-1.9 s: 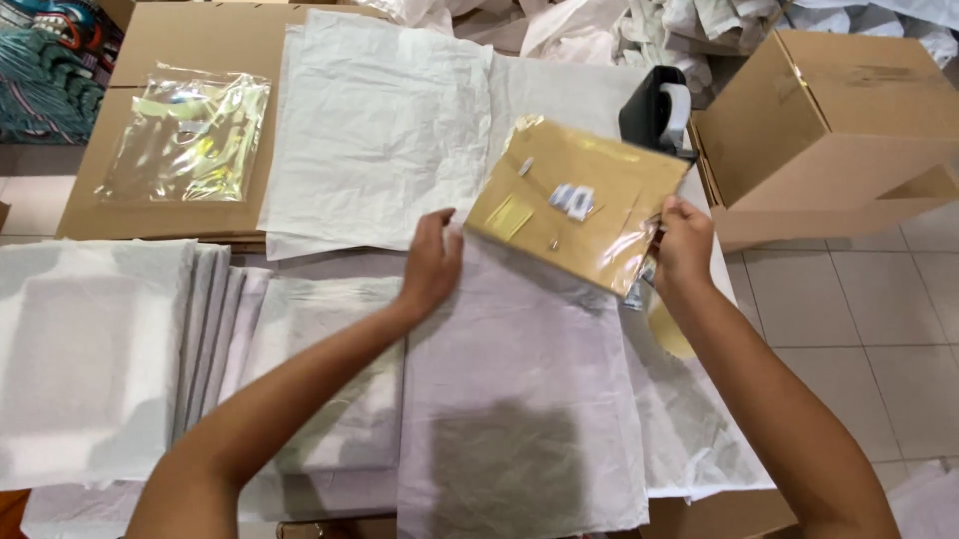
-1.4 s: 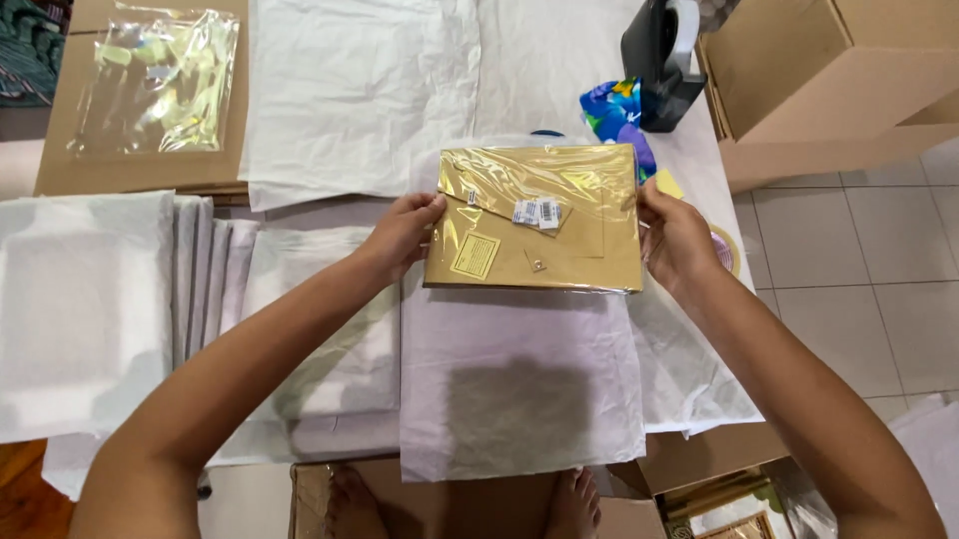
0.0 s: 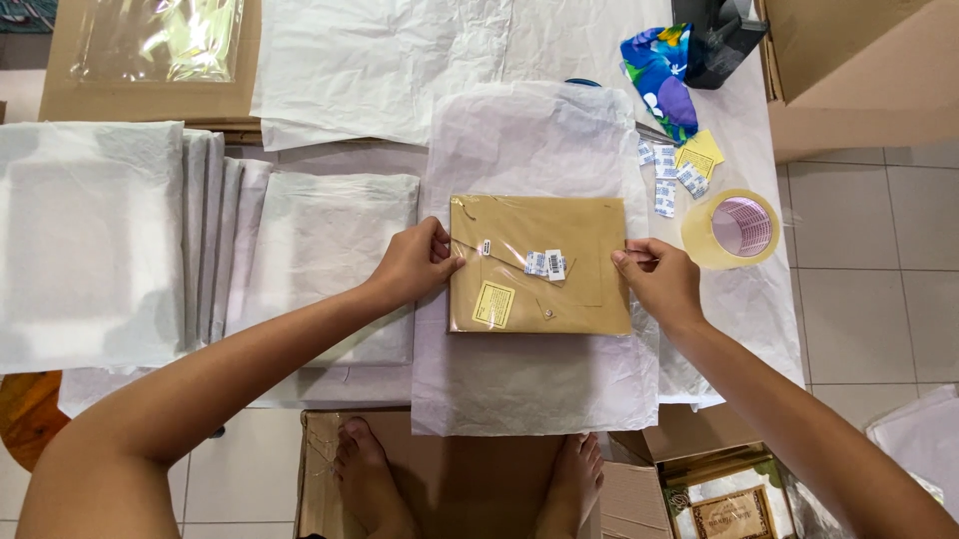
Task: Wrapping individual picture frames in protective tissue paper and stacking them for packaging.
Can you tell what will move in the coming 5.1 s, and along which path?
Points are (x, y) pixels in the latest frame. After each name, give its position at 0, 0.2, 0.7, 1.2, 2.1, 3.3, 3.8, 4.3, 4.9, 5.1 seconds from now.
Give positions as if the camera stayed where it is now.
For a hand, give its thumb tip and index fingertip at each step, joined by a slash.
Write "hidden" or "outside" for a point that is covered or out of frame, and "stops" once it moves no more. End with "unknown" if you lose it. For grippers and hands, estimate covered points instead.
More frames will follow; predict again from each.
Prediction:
white tissue paper sheet: (533, 258) (533, 258) (533, 258) (533, 258) (533, 258) (547, 276) (543, 270) (529, 270) (533, 265) (537, 263)
left hand: (459, 263)/(445, 244) (458, 261)/(445, 243) (455, 265)/(443, 247) (493, 302)/(510, 266) (412, 390)/(471, 385) (610, 269)/(612, 256) (651, 246)/(610, 248) (623, 188)/(612, 185) (612, 135)/(613, 137) (612, 112)/(607, 121)
right hand: (615, 256)/(625, 246) (615, 257)/(625, 246) (610, 260)/(621, 247) (554, 303)/(544, 259) (650, 402)/(617, 374) (639, 354)/(665, 337) (605, 341)/(600, 326) stops

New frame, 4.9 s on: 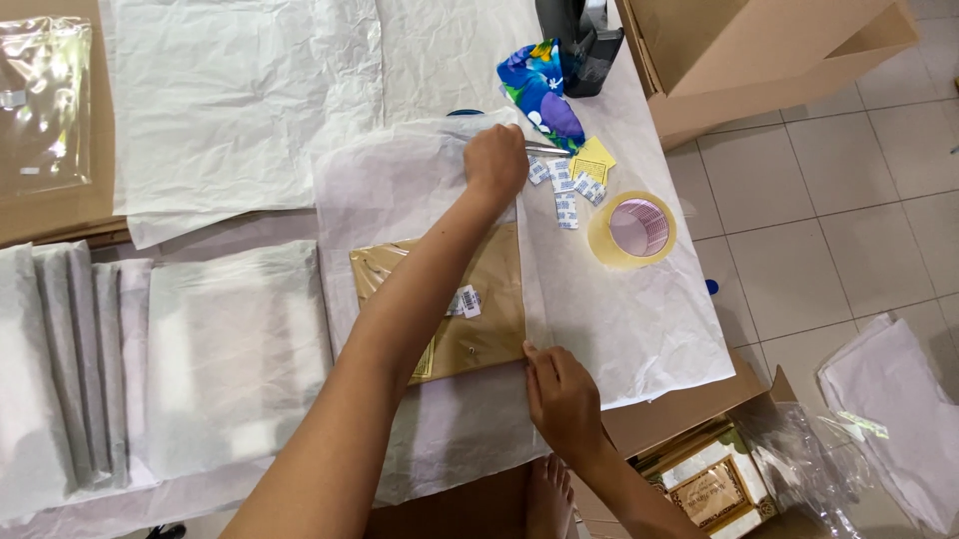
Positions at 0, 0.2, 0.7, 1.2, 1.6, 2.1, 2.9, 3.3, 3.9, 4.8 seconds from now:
white tissue paper sheet: (437, 304) (438, 303) (432, 307) (435, 308) (434, 311) (433, 300) (439, 296) (437, 294) (449, 293) (452, 291)
left hand: (508, 149)/(510, 151) (500, 129)/(500, 137) (504, 130)/(496, 135) (484, 127)/(489, 128) (513, 186)/(547, 159) (525, 308)/(555, 282) (505, 307)/(529, 284) (482, 327)/(496, 275) (477, 373)/(486, 297) (379, 354)/(383, 328)
right hand: (528, 360)/(525, 349) (529, 358)/(527, 351) (529, 360)/(526, 347) (530, 367)/(533, 343) (533, 365)/(530, 335) (548, 414)/(529, 387) (528, 314)/(524, 276) (527, 318)/(521, 282) (545, 315)/(532, 281) (545, 320)/(526, 286)

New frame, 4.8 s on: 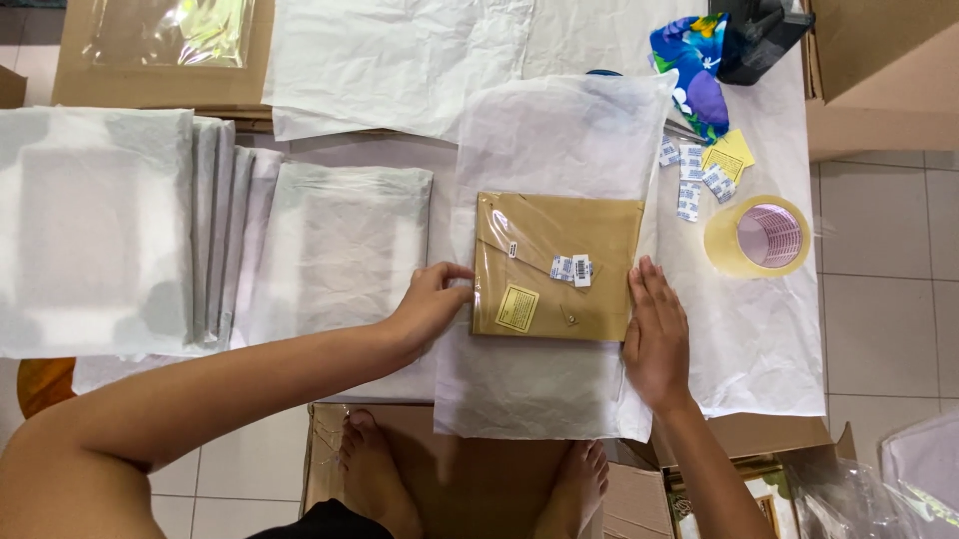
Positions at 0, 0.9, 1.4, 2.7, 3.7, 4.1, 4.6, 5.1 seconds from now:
left hand: (469, 301)/(473, 278) (472, 343)/(448, 348) (477, 378)/(456, 388) (477, 247)/(474, 197) (487, 285)/(483, 279) (478, 328)/(480, 297) (459, 386)/(480, 336) (474, 409)/(486, 337)
right hand: (640, 311)/(631, 271) (642, 315)/(632, 272) (641, 313)/(630, 272) (642, 316)/(632, 275) (641, 313)/(642, 302) (661, 349)/(637, 321) (651, 389)/(635, 359) (639, 411)/(630, 356)

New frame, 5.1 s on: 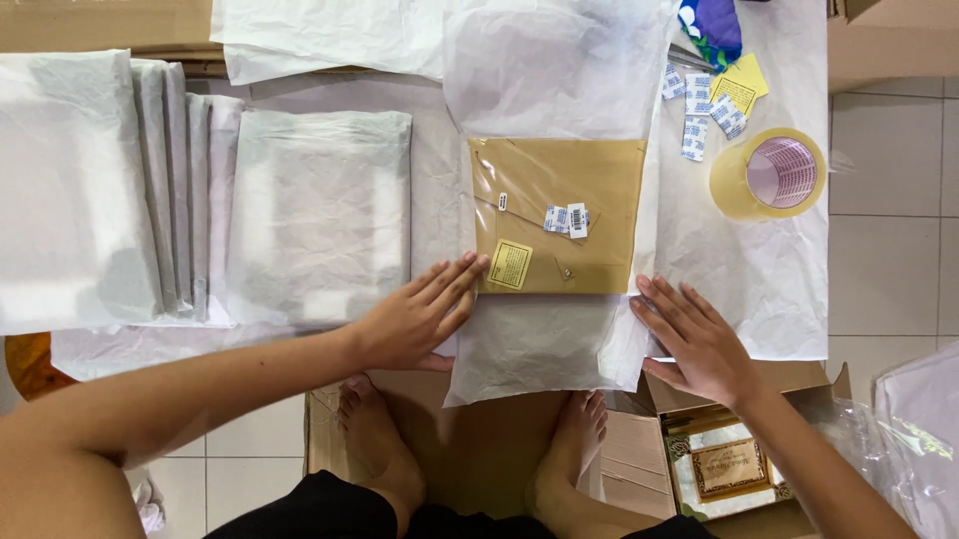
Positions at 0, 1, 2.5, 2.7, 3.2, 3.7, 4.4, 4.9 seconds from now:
white tissue paper sheet: (556, 205) (565, 173) (565, 167) (564, 164) stops
left hand: (467, 364)/(476, 290) (472, 300)/(469, 295) (480, 220)/(466, 200) (479, 219)/(474, 177) (485, 227)/(474, 137) (487, 231)/(495, 129) (490, 225)/(489, 121) (489, 225)/(479, 124)
right hand: (637, 359)/(628, 303) (669, 319)/(662, 321) (643, 241)/(670, 224) (646, 240)/(654, 192) (636, 248)/(648, 146) (635, 249)/(644, 144) stops

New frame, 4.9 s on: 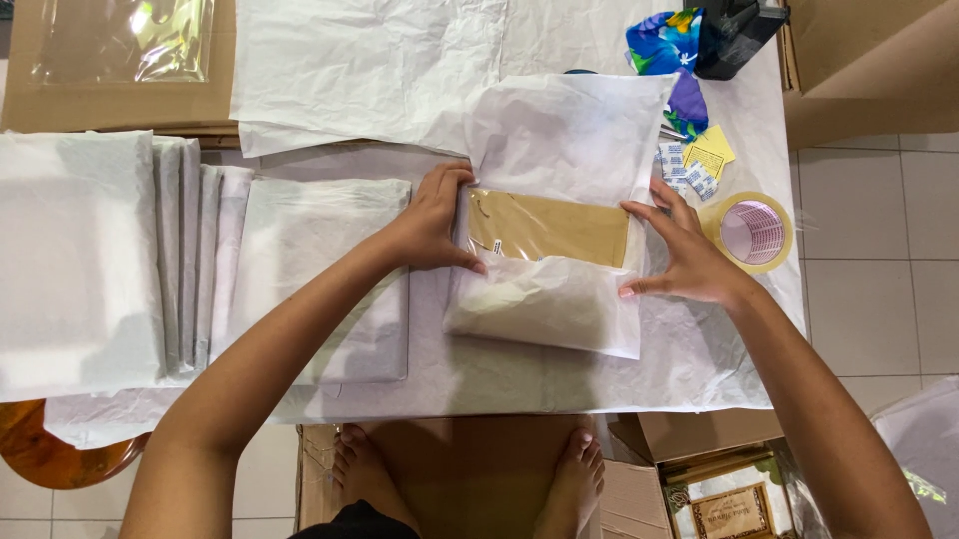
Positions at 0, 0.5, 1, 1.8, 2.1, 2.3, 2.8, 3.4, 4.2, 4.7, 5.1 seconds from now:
white tissue paper sheet: (553, 217) (554, 217) (554, 221) (551, 269) stops
left hand: (483, 278)/(472, 186) (480, 277)/(477, 190) (482, 282)/(480, 192) (483, 271)/(472, 214) (474, 262)/(472, 224) (469, 256)/(478, 242) (472, 268)/(474, 267) (503, 299)/(525, 263) (520, 334)/(525, 313) (528, 342)/(534, 305) (529, 342)/(536, 307)
right hand: (620, 300)/(621, 206) (620, 299)/(623, 206) (619, 297)/(630, 204) (623, 292)/(637, 261) (630, 296)/(656, 276) (637, 292)/(628, 281) (636, 308)/(622, 304) (624, 320)/(622, 309) (606, 348)/(624, 323) (614, 344)/(634, 338) (740, 198)/(726, 215)

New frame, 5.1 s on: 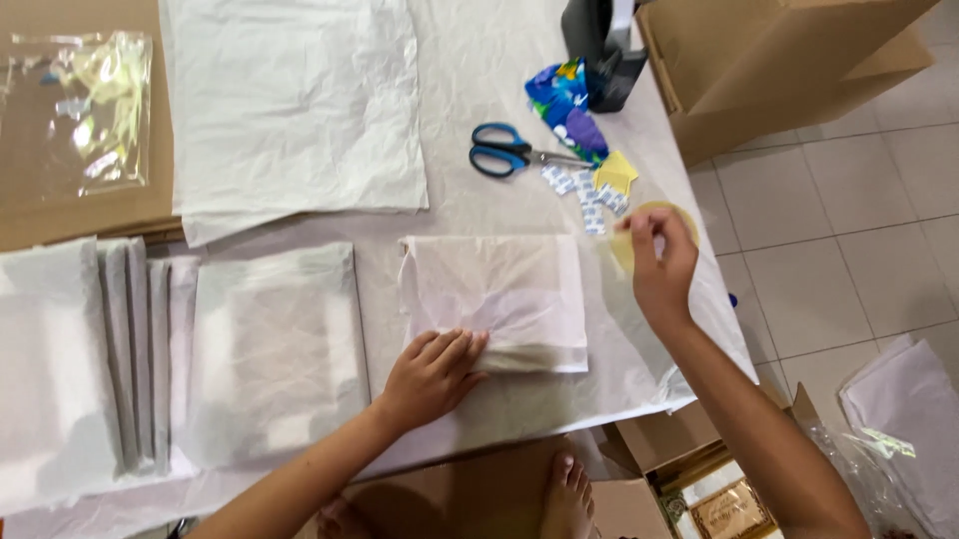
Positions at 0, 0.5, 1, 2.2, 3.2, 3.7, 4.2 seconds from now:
white tissue paper sheet: (493, 304) (497, 308) (497, 307) (497, 304) (480, 287) stops
small piece of clear tape: hidden hidden (627, 39) (623, 74) (490, 325) stops
right hand: (635, 210)/(629, 226) (651, 54)/(661, 39) (622, 36)/(650, 31) (625, 75)/(630, 85) (493, 323)/(510, 323) (493, 331)/(507, 331) (491, 332)/(520, 351)

